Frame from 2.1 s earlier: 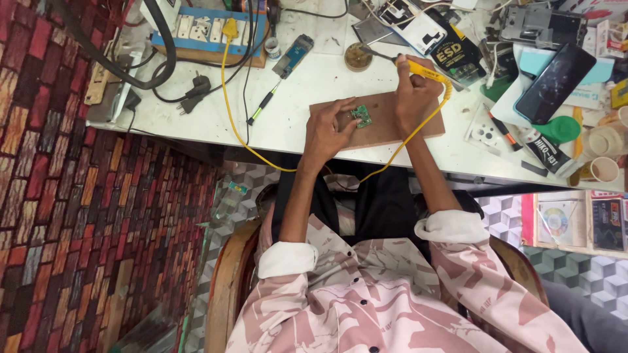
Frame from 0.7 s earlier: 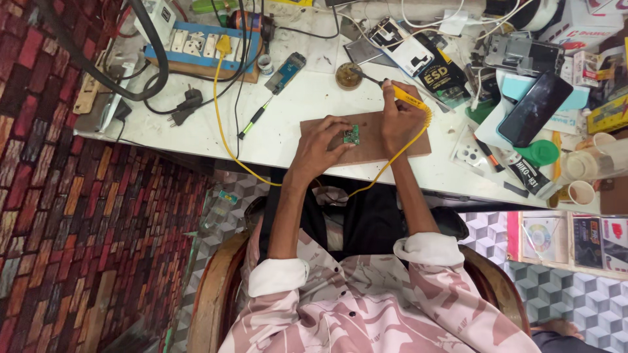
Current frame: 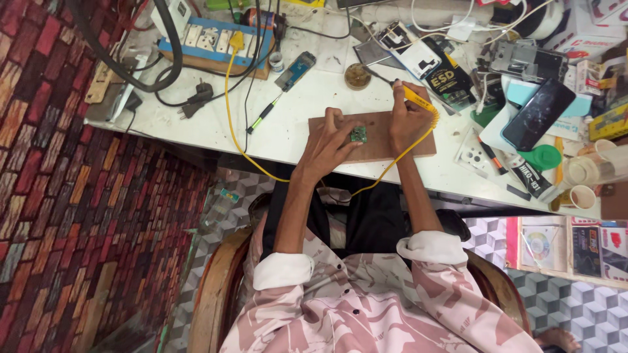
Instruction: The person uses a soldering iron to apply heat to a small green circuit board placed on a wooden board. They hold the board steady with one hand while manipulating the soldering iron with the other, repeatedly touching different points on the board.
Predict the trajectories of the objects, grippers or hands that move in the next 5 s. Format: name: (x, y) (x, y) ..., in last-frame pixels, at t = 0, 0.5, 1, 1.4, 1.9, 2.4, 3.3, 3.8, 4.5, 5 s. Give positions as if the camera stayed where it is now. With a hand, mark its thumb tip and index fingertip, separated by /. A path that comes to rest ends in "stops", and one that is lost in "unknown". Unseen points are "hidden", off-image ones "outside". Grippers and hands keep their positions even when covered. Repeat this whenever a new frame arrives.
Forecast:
yellow soldering iron: (404, 91) (409, 91) (410, 94) (412, 96) (410, 97) (409, 95) (402, 95) (400, 94) (401, 91) (392, 95)
left hand: (360, 144)/(360, 123) (359, 144)/(354, 125) (354, 137)/(354, 126) (352, 131)/(358, 120) (345, 136)/(354, 126) (356, 137)/(363, 125) (358, 133)/(359, 119) stops
right hand: (399, 84)/(400, 85) (403, 84)/(404, 85) (405, 85)/(406, 87) (407, 86)/(406, 89) (406, 89)/(406, 90) (401, 89)/(407, 85) (392, 91)/(397, 88) (392, 92)/(398, 87) (393, 90)/(400, 84) (384, 94)/(391, 88)

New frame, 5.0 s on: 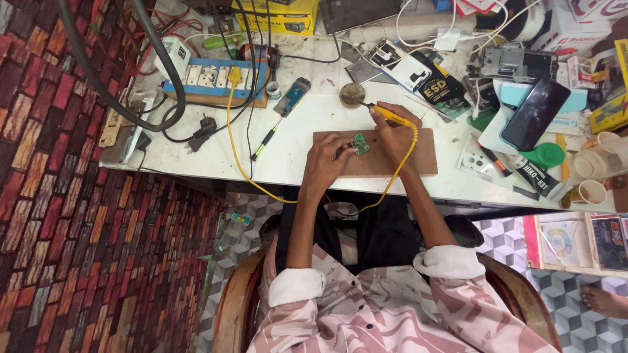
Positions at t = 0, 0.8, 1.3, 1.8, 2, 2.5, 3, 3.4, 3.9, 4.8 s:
yellow soldering iron: (380, 111) (443, 146) (417, 158) (412, 159) (411, 158) (412, 158) (411, 157) (411, 159) stops
right hand: (372, 111)/(378, 104) (456, 141)/(450, 151) (427, 148)/(428, 162) (420, 150)/(421, 161) (422, 149)/(422, 161) (420, 150)/(421, 162) (419, 149)/(420, 159) (420, 149)/(420, 162) (421, 148)/(420, 161) (417, 155)/(420, 167)

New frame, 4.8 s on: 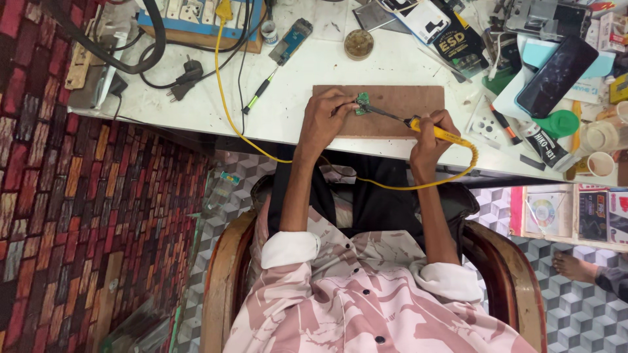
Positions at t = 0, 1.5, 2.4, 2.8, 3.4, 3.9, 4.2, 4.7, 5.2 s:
yellow soldering iron: (416, 125) (400, 70) (435, 104) (425, 103) (425, 98) (424, 95) stops
right hand: (426, 117)/(428, 131) (389, 69)/(412, 72) (456, 89)/(446, 101) (443, 92)/(436, 114) (441, 87)/(433, 100) (439, 83)/(430, 98) (439, 82)/(429, 95) (439, 81)/(429, 93) (436, 79)/(431, 98)

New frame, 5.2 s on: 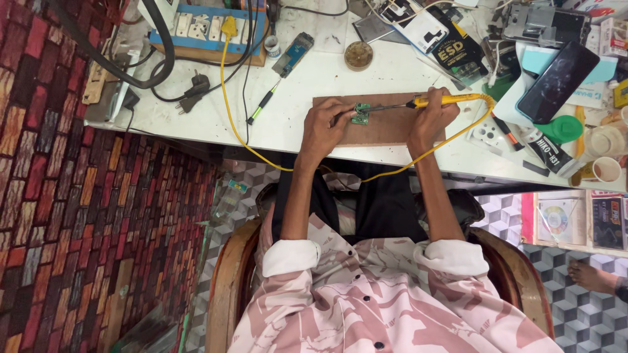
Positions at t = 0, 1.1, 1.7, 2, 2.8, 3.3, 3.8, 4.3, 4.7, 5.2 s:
yellow soldering iron: (420, 102) (403, 110) (397, 114) (395, 118) (395, 112) (397, 111) (398, 121) (404, 119) (405, 121) (430, 120)
left hand: (353, 114)/(353, 103) (354, 114)/(352, 105) (353, 116)/(351, 106) (352, 115)/(350, 105) (351, 114)/(350, 105) (351, 115)/(352, 105) (350, 114)/(349, 104) (349, 113)/(351, 104) (346, 113)/(351, 102) (340, 114)/(345, 108)
right hand: (433, 88)/(429, 106) (408, 97)/(419, 113) (389, 107)/(402, 115) (385, 108)/(398, 116) (382, 111)/(394, 111) (385, 108)/(400, 112) (389, 115)/(403, 122) (395, 111)/(408, 118) (397, 114)/(408, 123) (423, 113)/(433, 122)

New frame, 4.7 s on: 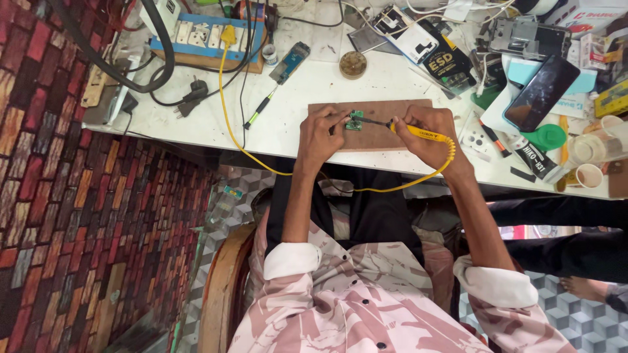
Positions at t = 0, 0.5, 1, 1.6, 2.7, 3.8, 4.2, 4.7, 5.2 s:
yellow soldering iron: (403, 127) (427, 127) (466, 127) (462, 126) (471, 144) (465, 147) (470, 147) (474, 153) (485, 150)
left hand: (345, 119)/(350, 109) (339, 120)/(343, 114) (368, 129)/(351, 105) (362, 127)/(357, 105) (345, 119)/(338, 105) (323, 133)/(348, 124) (340, 124)/(343, 123) (343, 125)/(339, 123) (336, 125)/(340, 120)
right hand: (395, 120)/(406, 130) (420, 119)/(430, 128) (481, 121)/(472, 133) (475, 118)/(467, 132) (484, 136)/(478, 149) (478, 141)/(473, 156) (483, 139)/(478, 155) (486, 145)/(481, 161) (501, 144)/(494, 160)

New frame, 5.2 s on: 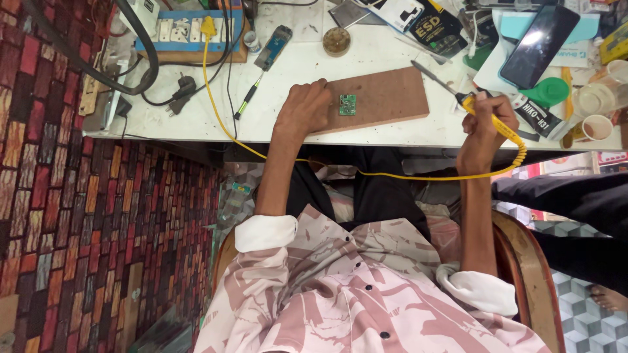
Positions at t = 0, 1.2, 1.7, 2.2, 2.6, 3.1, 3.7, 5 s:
left hand: (321, 104)/(324, 98) (318, 103)/(326, 99) (322, 118)/(327, 112) (326, 127)/(328, 129) (349, 94)/(346, 90) (330, 96)/(343, 84) (342, 106)/(339, 84) (354, 124)/(343, 96)

